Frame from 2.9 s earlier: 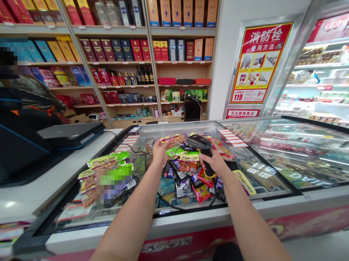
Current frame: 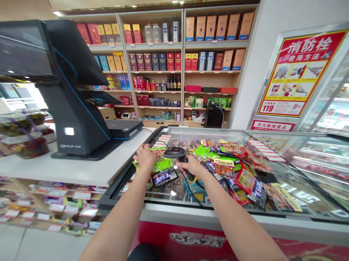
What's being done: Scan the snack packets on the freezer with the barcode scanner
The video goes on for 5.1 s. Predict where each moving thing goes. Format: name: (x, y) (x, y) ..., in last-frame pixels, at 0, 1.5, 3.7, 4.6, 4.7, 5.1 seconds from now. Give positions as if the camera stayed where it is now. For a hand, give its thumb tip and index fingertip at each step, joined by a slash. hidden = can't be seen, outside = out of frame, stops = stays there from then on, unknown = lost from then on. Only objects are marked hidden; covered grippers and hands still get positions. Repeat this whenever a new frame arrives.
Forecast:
black handheld barcode scanner: (179, 157) (230, 153) (225, 152) (192, 153) (193, 153) (199, 152)
bright green snack packet: (202, 152) (201, 146) (195, 140) (160, 161) (162, 161) (168, 162)
left hand: (153, 151)/(149, 145) (195, 143)/(194, 146) (185, 140)/(185, 142) (149, 154)/(150, 149) (153, 155)/(153, 148) (169, 169)/(169, 159)
right hand: (174, 165)/(179, 163) (226, 160)/(228, 161) (221, 159)/(224, 159) (189, 162)/(193, 160) (189, 162)/(194, 160) (195, 160)/(199, 161)

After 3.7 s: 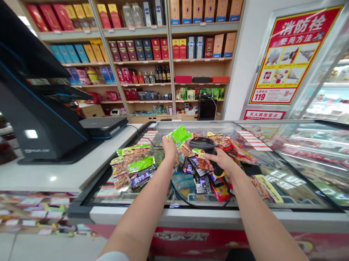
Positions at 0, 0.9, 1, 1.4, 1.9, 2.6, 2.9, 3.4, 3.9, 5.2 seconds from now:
black handheld barcode scanner: (207, 148) (172, 151) (172, 151) (179, 150) (203, 142) (232, 148) (226, 147) (214, 149) (214, 151) (166, 153)
bright green snack packet: (179, 136) (138, 161) (139, 162) (148, 161) (143, 156) stops
orange snack packet with yellow top: (202, 160) (202, 160) (202, 160) (202, 160) (206, 159) (210, 158) (194, 140) (181, 136) (183, 135) (130, 147)
left hand: (168, 136)/(169, 138) (130, 153)/(131, 149) (133, 154)/(134, 147) (153, 168)/(153, 157) (151, 157)/(149, 147) (205, 163)/(201, 157) (190, 141)/(189, 142) (178, 139)/(177, 142) (180, 137)/(180, 139) (127, 147)/(129, 151)
right hand: (202, 155)/(206, 155) (167, 161)/(174, 158) (168, 161)/(174, 158) (174, 158)/(180, 159) (197, 150)/(200, 150) (225, 155)/(225, 154) (219, 154)/(219, 153) (209, 157)/(212, 158) (209, 158)/(212, 159) (162, 162)/(168, 161)

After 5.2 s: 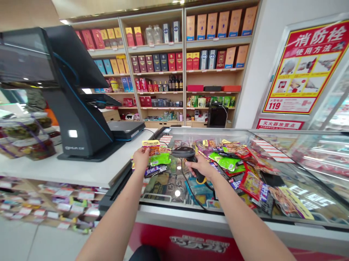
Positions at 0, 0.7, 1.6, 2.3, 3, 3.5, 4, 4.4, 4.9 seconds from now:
black handheld barcode scanner: (187, 156) (216, 149) (234, 150) (230, 154) (231, 155) (224, 152) (199, 153) (184, 161) (199, 155)
black and purple snack packet: hidden hidden (201, 141) (194, 142) (194, 142) (192, 144) (151, 160) (137, 175) (135, 175)
left hand: (148, 149)/(149, 152) (184, 153)/(183, 150) (196, 143)/(193, 143) (191, 143)/(190, 143) (191, 143)/(190, 143) (189, 145)/(189, 145) (145, 160)/(145, 160) (130, 176)/(125, 171) (169, 164)/(168, 159)
right hand: (184, 164)/(188, 163) (211, 156)/(214, 157) (230, 157)/(230, 156) (226, 160)/(228, 161) (225, 160)/(231, 166) (220, 158)/(222, 160) (196, 161)/(200, 161) (180, 170)/(184, 168) (195, 163)/(199, 163)

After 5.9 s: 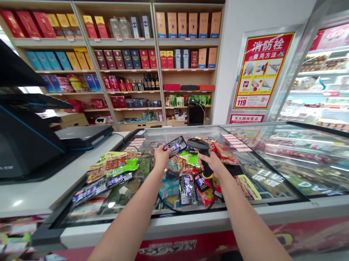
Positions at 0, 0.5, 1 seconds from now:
black handheld barcode scanner: (201, 149) (202, 155) (203, 156)
right hand: (196, 156)/(198, 154) (197, 163)/(200, 162) (198, 163)/(202, 163)

